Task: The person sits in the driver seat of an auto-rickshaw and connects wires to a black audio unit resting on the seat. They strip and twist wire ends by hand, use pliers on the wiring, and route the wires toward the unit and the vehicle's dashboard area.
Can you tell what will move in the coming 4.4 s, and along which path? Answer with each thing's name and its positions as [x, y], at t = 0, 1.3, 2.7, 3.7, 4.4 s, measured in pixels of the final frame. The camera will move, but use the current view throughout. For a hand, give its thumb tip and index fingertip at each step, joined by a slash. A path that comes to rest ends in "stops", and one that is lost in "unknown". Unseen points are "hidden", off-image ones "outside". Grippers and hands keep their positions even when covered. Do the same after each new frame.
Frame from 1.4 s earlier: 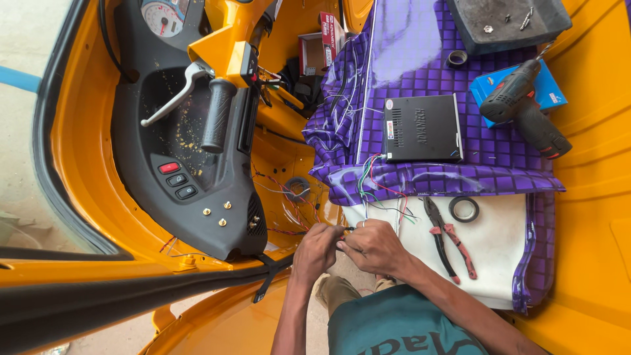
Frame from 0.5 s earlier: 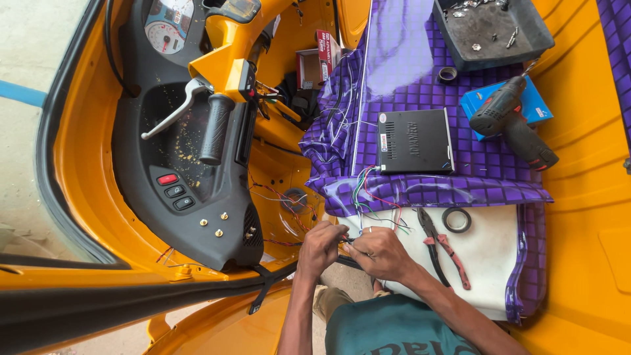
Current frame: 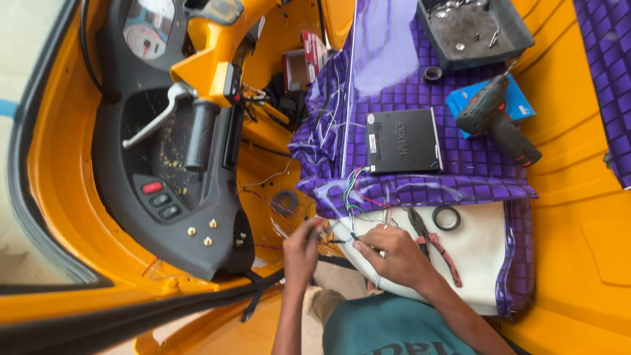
red and black twisted wire with taped joint: [330, 242] [298, 243] stops
long red and black twisted wire: [276, 207] [274, 224] [288, 218] [294, 222] [270, 208]
left hand: [319, 228]/[319, 220] [279, 226]/[285, 226] [291, 219]/[295, 218] [320, 215]/[324, 215] [294, 211]/[306, 212]
right hand: [358, 247]/[361, 246] [328, 269]/[348, 272] [335, 262]/[336, 257] [336, 253]/[347, 261] [342, 253]/[338, 248]

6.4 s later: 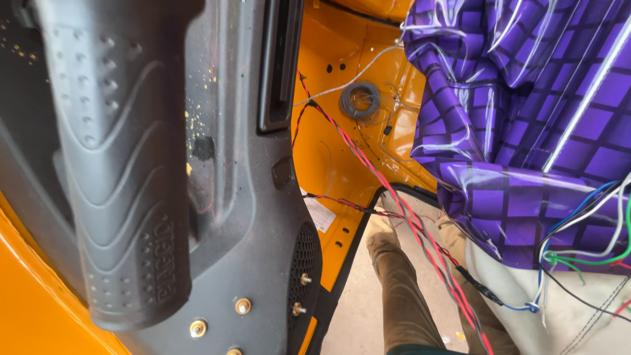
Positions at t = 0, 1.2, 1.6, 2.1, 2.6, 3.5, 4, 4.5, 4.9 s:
long red and black twisted wire: [386, 185] outside outside outside outside outside outside outside outside
left hand: [412, 290]/[434, 287] outside outside outside outside outside outside outside outside
right hand: outside/[452, 351] outside outside outside outside outside outside outside outside

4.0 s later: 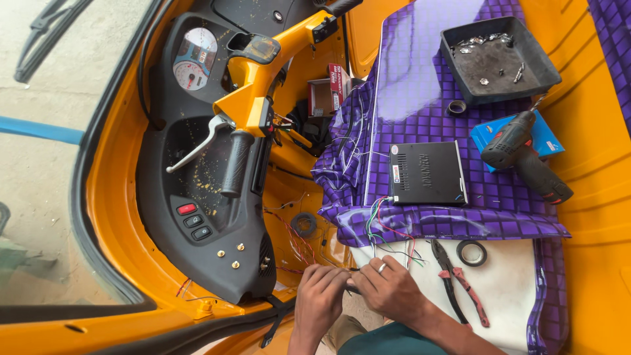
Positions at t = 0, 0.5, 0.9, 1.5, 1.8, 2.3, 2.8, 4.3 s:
red and black twisted wire with taped joint: [292, 270] [292, 270] [292, 270] [292, 270] [292, 270] [292, 270] [292, 270] [305, 298]
long red and black twisted wire: [300, 243] [295, 245] [294, 246] [297, 246] [298, 244] [296, 247] [300, 243] [300, 226]
left hand: [342, 283]/[346, 272] [330, 285]/[334, 273] [334, 284]/[336, 271] [333, 285]/[338, 273] [333, 282]/[338, 273] [326, 284]/[328, 271] [329, 273]/[333, 261] [350, 283]/[350, 277]
right hand: [357, 284]/[360, 277] [350, 291]/[349, 273] [351, 289]/[352, 285] [357, 287]/[357, 279] [353, 284]/[364, 298] [352, 287]/[344, 274] [358, 268]/[363, 284] [367, 274]/[364, 271]

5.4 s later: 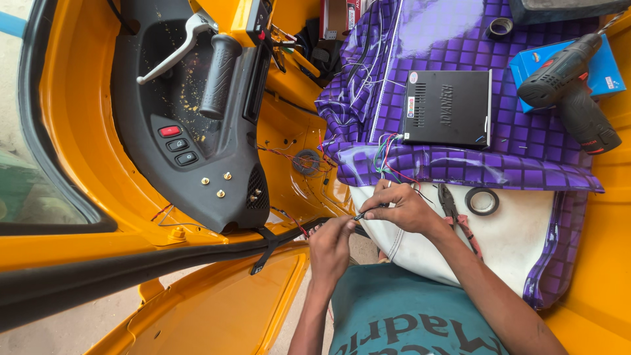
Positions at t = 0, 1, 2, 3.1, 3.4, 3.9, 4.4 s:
blue and white wire pair: [382, 173] [382, 175] [379, 173] [382, 176] [384, 174] [384, 175] [379, 197]
left hand: [350, 222]/[351, 220] [347, 223]/[345, 219] [346, 233]/[337, 219] [356, 231]/[354, 217] [348, 229]/[353, 220] [352, 227]/[351, 220] [361, 227]/[357, 218]
right hand: [367, 219]/[362, 211] [369, 217]/[363, 209] [367, 223]/[363, 215] [365, 225]/[362, 217] [369, 215]/[366, 207] [367, 219]/[365, 211] [384, 209]/[380, 206]

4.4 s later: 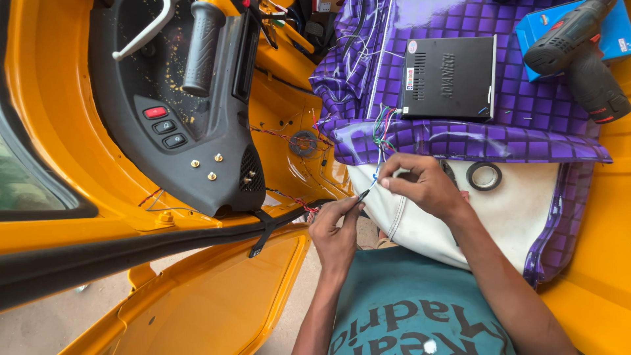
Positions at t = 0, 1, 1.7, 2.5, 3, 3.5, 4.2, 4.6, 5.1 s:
red and black twisted wire with taped joint: [307, 207] [322, 196] stops
blue and white wire pair: [377, 174] [401, 171] [394, 174] [400, 170] [394, 170] [390, 169] [393, 173] [398, 173] [399, 171]
left hand: [359, 206]/[354, 197] [387, 205]/[388, 198] [381, 208]/[381, 201] [385, 204]/[387, 196] [382, 201]/[380, 193] [379, 201]/[375, 192] [379, 204]/[379, 198] [385, 205]/[386, 199] [383, 205]/[387, 198]
right hand: [382, 186]/[379, 183] [398, 197]/[392, 199] [395, 198]/[387, 201] [404, 192]/[393, 195] [395, 192]/[386, 198] [392, 193]/[386, 200] [391, 198]/[387, 200] [396, 195]/[395, 196] [398, 196]/[396, 195]

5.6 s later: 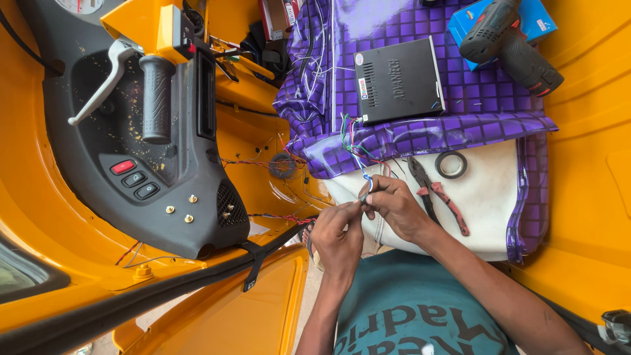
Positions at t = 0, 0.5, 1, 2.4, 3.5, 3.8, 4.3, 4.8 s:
blue and white wire pair: [366, 176] [363, 174] [357, 170] [352, 170] [355, 176] [354, 176] [348, 170] [342, 171]
left hand: [356, 209]/[357, 203] [354, 209]/[355, 203] [351, 203]/[347, 197] [346, 202]/[343, 191] [353, 206]/[358, 202] [353, 205]/[358, 203] [346, 202]/[355, 205] [346, 204]/[343, 200]
right hand: [372, 198]/[370, 198] [369, 196]/[367, 197] [364, 194]/[361, 195] [357, 192]/[350, 194] [365, 196]/[360, 199] [359, 193]/[355, 196] [350, 184]/[346, 192] [351, 192]/[342, 193]

